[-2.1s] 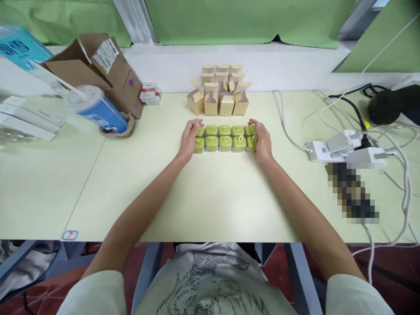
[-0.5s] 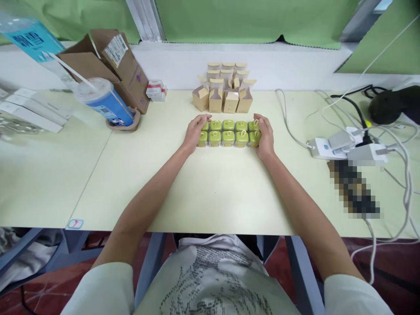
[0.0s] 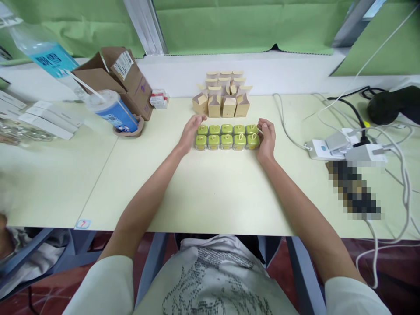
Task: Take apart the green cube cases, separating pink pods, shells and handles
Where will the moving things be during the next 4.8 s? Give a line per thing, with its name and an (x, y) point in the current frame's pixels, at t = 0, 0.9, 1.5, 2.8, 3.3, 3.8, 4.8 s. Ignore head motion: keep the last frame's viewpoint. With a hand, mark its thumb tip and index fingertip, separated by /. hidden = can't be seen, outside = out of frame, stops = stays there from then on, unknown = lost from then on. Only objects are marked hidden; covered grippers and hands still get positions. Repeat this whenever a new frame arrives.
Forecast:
left hand: (201, 117)/(206, 119) (205, 156)/(199, 117) (206, 153)/(202, 121) stops
right hand: (262, 125)/(258, 122) (205, 134)/(205, 126) unknown

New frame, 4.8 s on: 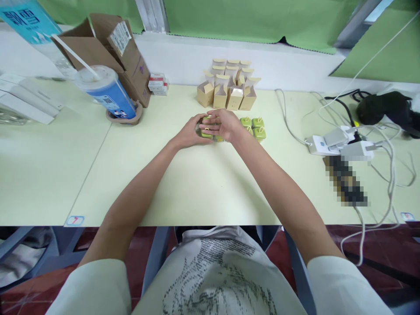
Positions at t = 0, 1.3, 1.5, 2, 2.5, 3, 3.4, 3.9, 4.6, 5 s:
pair of green pods with loop handles: (207, 128) (210, 137) (214, 166) (210, 161) stops
right hand: (211, 119)/(208, 112) (214, 118)/(209, 119) (215, 148)/(209, 150) (236, 116)/(233, 109) (228, 115)/(227, 104) (221, 117)/(223, 109) (223, 116)/(222, 106) (224, 117)/(225, 105) (223, 119)/(222, 109) (222, 118)/(220, 112)

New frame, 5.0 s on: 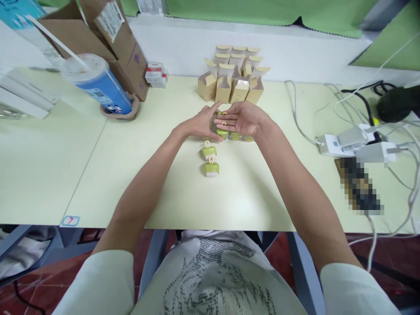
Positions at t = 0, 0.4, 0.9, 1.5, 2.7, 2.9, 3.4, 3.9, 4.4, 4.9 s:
pair of green pods with loop handles: (222, 126) (222, 125) (229, 127) (226, 163) (226, 171) stops
pair of green pods with loop handles: (235, 134) (235, 134) (235, 134) (235, 134) (235, 134) (235, 134) (235, 134) (239, 125) stops
left hand: (220, 145)/(227, 103) (222, 141)/(225, 115) unknown
right hand: (225, 114)/(223, 108) (226, 111)/(224, 106) (238, 112)/(230, 108) (241, 144)/(233, 136) (238, 109)/(240, 98) (237, 114)/(240, 101) (239, 113)/(237, 107) (241, 108)/(240, 107) (241, 109)/(239, 108) (241, 114)/(239, 113)

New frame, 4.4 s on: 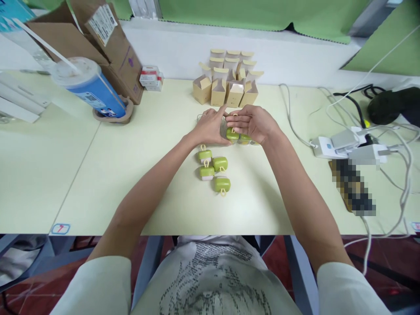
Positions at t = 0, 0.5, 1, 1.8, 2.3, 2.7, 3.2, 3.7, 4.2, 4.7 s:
pair of green pods with loop handles: (232, 128) (233, 128) (233, 123) (239, 169) (241, 164) stops
pair of green pods with loop handles: (245, 137) (245, 137) (245, 137) (245, 137) (245, 137) (245, 137) (245, 137) (249, 129) (250, 126) (260, 168)
left hand: (231, 145)/(231, 106) (231, 146)/(233, 105) (231, 146)/(233, 99) (209, 145)/(217, 111) (239, 146)/(248, 101) (242, 145)/(253, 93) (244, 150)/(254, 95) (245, 150)/(250, 94) (243, 147)/(250, 97) (245, 147)/(256, 97)
right hand: (236, 111)/(234, 110) (236, 116)/(234, 115) (237, 106)/(237, 108) (248, 162)/(241, 155) (257, 109)/(256, 104) (249, 116)/(253, 109) (249, 117)/(254, 110) (246, 114)/(249, 114) (256, 104)/(258, 108) (266, 149)/(262, 154)

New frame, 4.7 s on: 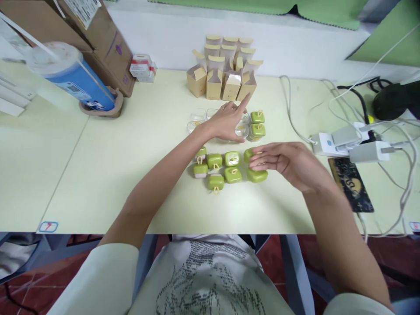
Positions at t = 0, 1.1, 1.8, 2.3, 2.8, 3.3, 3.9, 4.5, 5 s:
pair of green pods with loop handles: (255, 166) (247, 173) stops
pair of green pods with loop handles: (258, 123) (258, 123) (258, 123) (258, 123) (262, 122) (261, 124) (282, 132) (265, 170) (265, 170)
left hand: (241, 144)/(253, 91) (259, 143)/(261, 82) (257, 141)/(261, 84) (257, 141)/(262, 84) (258, 143)/(262, 86) (255, 143)/(265, 89) (255, 144)/(265, 88) (197, 119)/(207, 109) (197, 122)/(208, 116)
right hand: (261, 147)/(256, 151) (264, 108)/(266, 101) (266, 113)/(264, 98) (269, 108)/(269, 96) (265, 111)/(261, 109) (269, 102)/(261, 106) (297, 108)/(288, 119) (278, 130)/(272, 131) (255, 126)/(242, 123)

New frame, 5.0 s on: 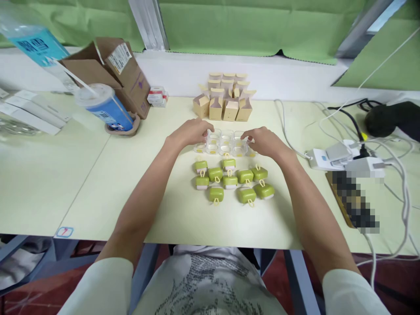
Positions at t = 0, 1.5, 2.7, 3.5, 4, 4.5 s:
left hand: (201, 140)/(211, 135) (210, 141)/(212, 140) (210, 142)/(212, 138) (202, 139)/(208, 130) stops
right hand: (253, 144)/(241, 140) (245, 146)/(238, 141) (245, 142)/(239, 142) (229, 138)/(215, 136) stops

